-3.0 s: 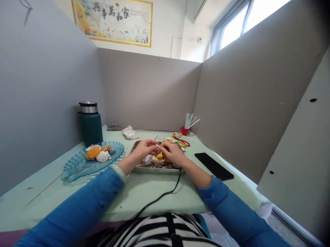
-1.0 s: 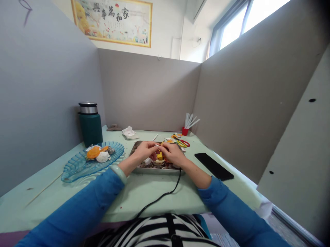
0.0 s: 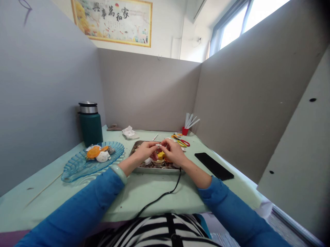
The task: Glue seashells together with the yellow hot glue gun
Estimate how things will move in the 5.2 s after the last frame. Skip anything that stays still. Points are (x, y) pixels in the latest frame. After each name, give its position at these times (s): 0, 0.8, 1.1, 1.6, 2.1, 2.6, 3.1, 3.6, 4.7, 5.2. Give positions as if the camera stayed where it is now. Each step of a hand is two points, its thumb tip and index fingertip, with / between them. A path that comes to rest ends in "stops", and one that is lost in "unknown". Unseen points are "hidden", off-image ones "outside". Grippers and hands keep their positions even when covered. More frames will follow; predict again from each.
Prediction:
right hand: (161, 146)/(161, 146) (161, 145)/(161, 147) (160, 147)/(160, 149) (161, 147)/(161, 150) (161, 147)/(162, 150) (161, 147)/(162, 150) (162, 145)/(163, 149) (161, 146)/(162, 149) (161, 147)/(162, 152) (161, 147)/(163, 153)

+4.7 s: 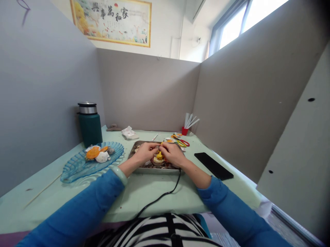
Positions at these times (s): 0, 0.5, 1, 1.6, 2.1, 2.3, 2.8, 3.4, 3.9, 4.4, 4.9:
left hand: (159, 149)/(162, 147) (160, 150)/(161, 152) (160, 148)/(160, 152) (160, 148)/(160, 153) (160, 148)/(158, 154) (160, 148)/(159, 154) (161, 147)/(161, 152) stops
right hand: (161, 148)/(162, 152) (161, 148)/(163, 153) (159, 147)/(159, 146) (160, 150)/(157, 145) (159, 150)/(157, 145) (159, 150)/(157, 146) (161, 148)/(157, 143) (161, 148)/(157, 144) (162, 147)/(158, 142) (162, 148)/(160, 147) (161, 148)/(160, 147)

